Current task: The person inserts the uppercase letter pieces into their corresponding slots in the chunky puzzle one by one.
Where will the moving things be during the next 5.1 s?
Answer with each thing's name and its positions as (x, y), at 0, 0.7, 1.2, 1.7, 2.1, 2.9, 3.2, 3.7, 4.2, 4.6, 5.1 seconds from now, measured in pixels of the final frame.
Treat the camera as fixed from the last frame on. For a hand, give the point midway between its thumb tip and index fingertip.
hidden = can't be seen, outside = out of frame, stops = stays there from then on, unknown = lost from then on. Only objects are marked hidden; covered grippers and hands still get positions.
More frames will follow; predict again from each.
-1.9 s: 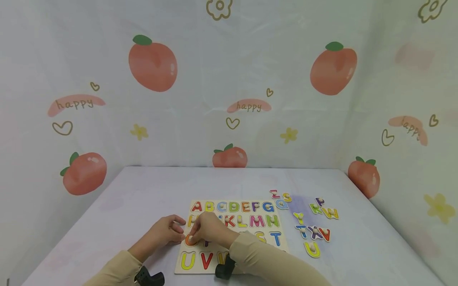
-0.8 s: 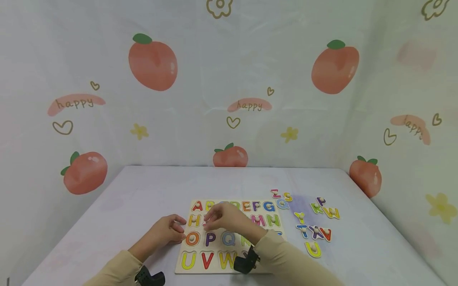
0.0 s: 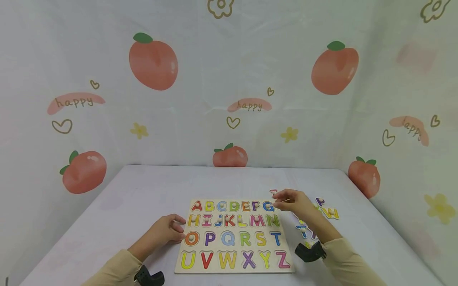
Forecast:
purple letter P piece: (320, 202) (320, 202) (320, 202) (320, 202) (320, 202) (320, 201) (313, 192) (272, 193) (229, 218) (210, 234) (208, 238)
right hand: (273, 202) (302, 214) (312, 210) (324, 193) (321, 199) (320, 201) (312, 194) (272, 194) (227, 220) (209, 235) (206, 240)

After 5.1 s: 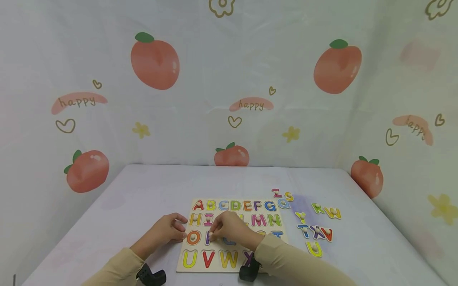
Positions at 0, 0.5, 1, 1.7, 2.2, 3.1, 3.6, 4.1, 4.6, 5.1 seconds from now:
light blue letter Q piece: (284, 204) (284, 204) (284, 204) (284, 204) (284, 204) (283, 204) (283, 204) (275, 196) (245, 211) (229, 231)
right hand: (207, 239) (207, 240) (207, 240) (239, 205) (279, 188) (282, 203) (282, 204) (273, 198) (243, 213) (227, 232)

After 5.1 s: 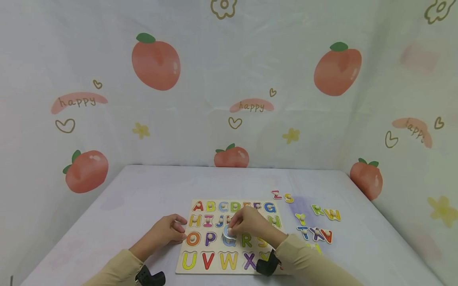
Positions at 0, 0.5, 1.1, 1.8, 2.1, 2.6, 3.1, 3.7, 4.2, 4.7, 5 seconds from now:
right hand: (227, 234) (225, 241) (226, 242) (229, 235) (251, 218) (295, 212) (318, 220) (322, 214) (319, 204) (316, 210) (312, 208)

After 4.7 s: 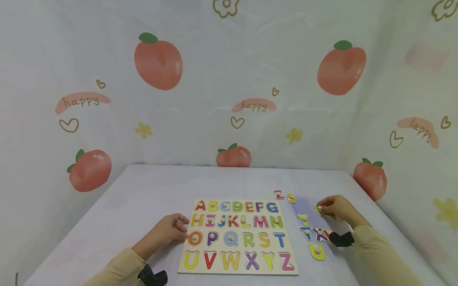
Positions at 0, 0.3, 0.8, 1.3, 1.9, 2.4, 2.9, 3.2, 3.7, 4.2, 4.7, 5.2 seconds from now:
green letter R piece: (320, 210) (316, 207) (284, 212) (252, 236) (247, 239) stops
yellow letter S piece: (291, 198) (291, 198) (291, 198) (291, 198) (291, 198) (291, 198) (291, 198) (291, 198) (291, 198) (290, 198) (291, 198) (279, 195)
right hand: (319, 210) (315, 208) (281, 213) (250, 235) (244, 241) (244, 241) (251, 233) (272, 218) (294, 197) (290, 195) (290, 199) (278, 197)

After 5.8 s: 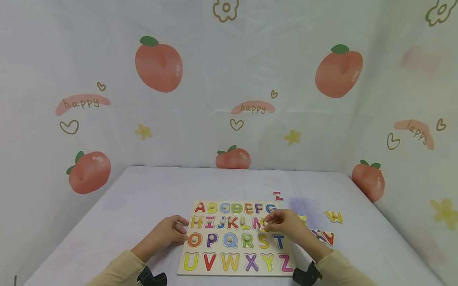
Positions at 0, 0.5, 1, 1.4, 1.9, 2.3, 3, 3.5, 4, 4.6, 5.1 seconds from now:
yellow letter S piece: (264, 225) (262, 240) stops
blue letter T piece: (305, 233) (305, 233) (305, 233) (305, 233) (305, 233) (305, 233) (305, 234) (305, 233) (295, 228) (279, 239) (279, 239)
right hand: (263, 228) (261, 244) (261, 245) (261, 243) (286, 222) (306, 218) (305, 234) (306, 236) (294, 232) (278, 242) (278, 245)

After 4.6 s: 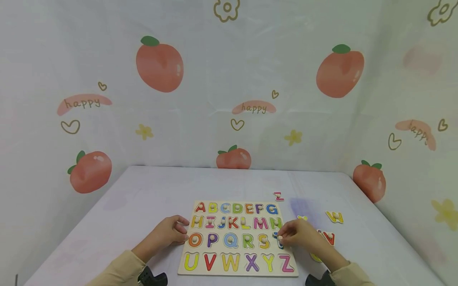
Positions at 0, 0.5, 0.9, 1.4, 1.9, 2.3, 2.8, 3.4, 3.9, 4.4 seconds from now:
yellow letter U piece: (316, 257) (316, 257) (316, 257) (316, 257) (316, 257) (316, 257) (316, 253) (299, 241) (260, 241) (224, 253)
right hand: (278, 242) (278, 245) (278, 245) (285, 233) (307, 225) (314, 244) (316, 256) (298, 244) (256, 243) (221, 256)

